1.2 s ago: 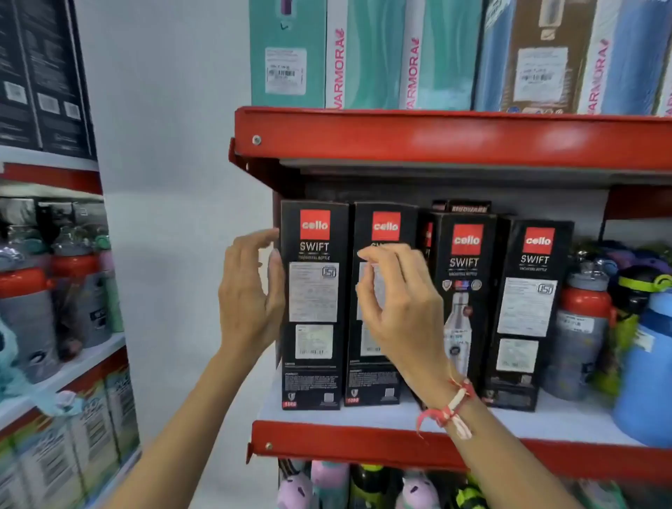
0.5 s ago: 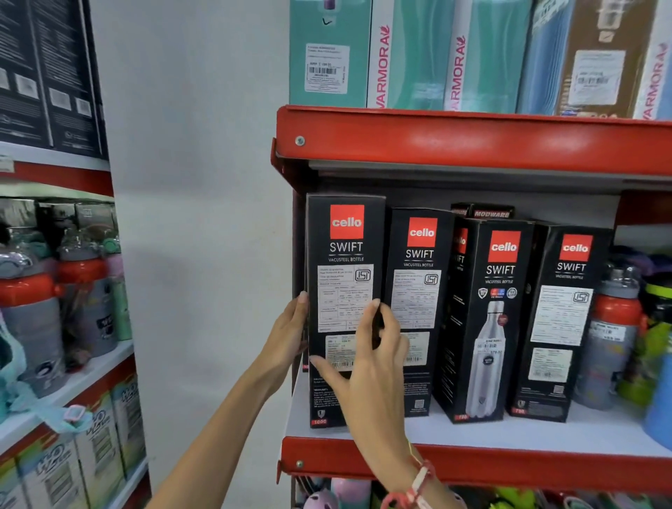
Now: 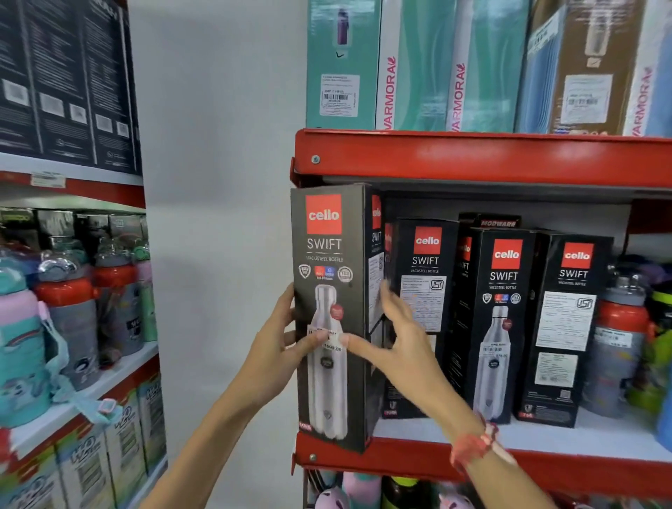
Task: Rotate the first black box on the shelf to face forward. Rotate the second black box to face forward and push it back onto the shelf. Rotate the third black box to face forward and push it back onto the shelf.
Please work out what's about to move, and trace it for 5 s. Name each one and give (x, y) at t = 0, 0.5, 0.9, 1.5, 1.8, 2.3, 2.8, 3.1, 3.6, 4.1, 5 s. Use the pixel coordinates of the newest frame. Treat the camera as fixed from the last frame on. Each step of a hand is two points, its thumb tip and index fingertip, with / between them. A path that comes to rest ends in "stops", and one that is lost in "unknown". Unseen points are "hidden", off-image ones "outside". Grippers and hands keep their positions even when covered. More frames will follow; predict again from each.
black Cello Swift bottle box: (336, 317) (348, 313) stops
black Cello Swift bottle box: (420, 313) (420, 313) (422, 313) (465, 309) (449, 332) (424, 318) stops
black Cello Swift bottle box: (564, 329) (564, 329) (564, 329) (564, 329) (564, 329) (564, 329) (564, 329) (564, 329) (572, 329) (607, 331) (568, 326)
left hand: (326, 331)/(311, 280) (333, 333)/(316, 283) (336, 338)/(318, 300) (410, 334)/(392, 294) (431, 365)/(411, 296) (422, 343)/(386, 292) (412, 339)/(385, 296) (465, 343)/(450, 304) (485, 346)/(494, 305) (623, 358)/(599, 317) (543, 351)/(531, 320)
right hand: (338, 337)/(378, 276) (356, 325)/(382, 276) (388, 324)/(429, 300) (432, 346)/(511, 271) (468, 374)/(491, 283) (437, 340)/(460, 284) (446, 335)/(461, 295) (521, 316)/(513, 305) (541, 344)/(617, 299) (637, 353)/(636, 276) (588, 340)/(602, 308)

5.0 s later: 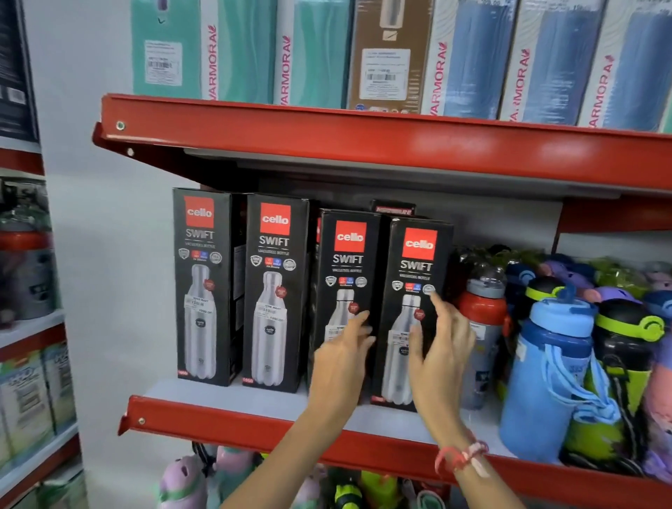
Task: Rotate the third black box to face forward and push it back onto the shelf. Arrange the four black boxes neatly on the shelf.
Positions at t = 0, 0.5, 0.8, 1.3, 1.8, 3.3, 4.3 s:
black Cello Swift bottle box: (205, 285) (205, 285) (201, 286) (185, 293) stops
black Cello Swift bottle box: (275, 292) (275, 292) (275, 292) (275, 292) (271, 291) (261, 298) (261, 298)
left hand: (368, 334)/(364, 303) (171, 321)/(157, 300) (155, 329)/(162, 300) (119, 361)/(139, 324) (252, 352)/(236, 331) (307, 368)/(302, 347) (395, 360)/(379, 351)
right hand: (416, 327)/(433, 295) (218, 359)/(229, 332) (190, 360)/(231, 316) (180, 391)/(207, 336) (277, 361)/(298, 332) (341, 391)/(357, 353) (424, 363)/(437, 331)

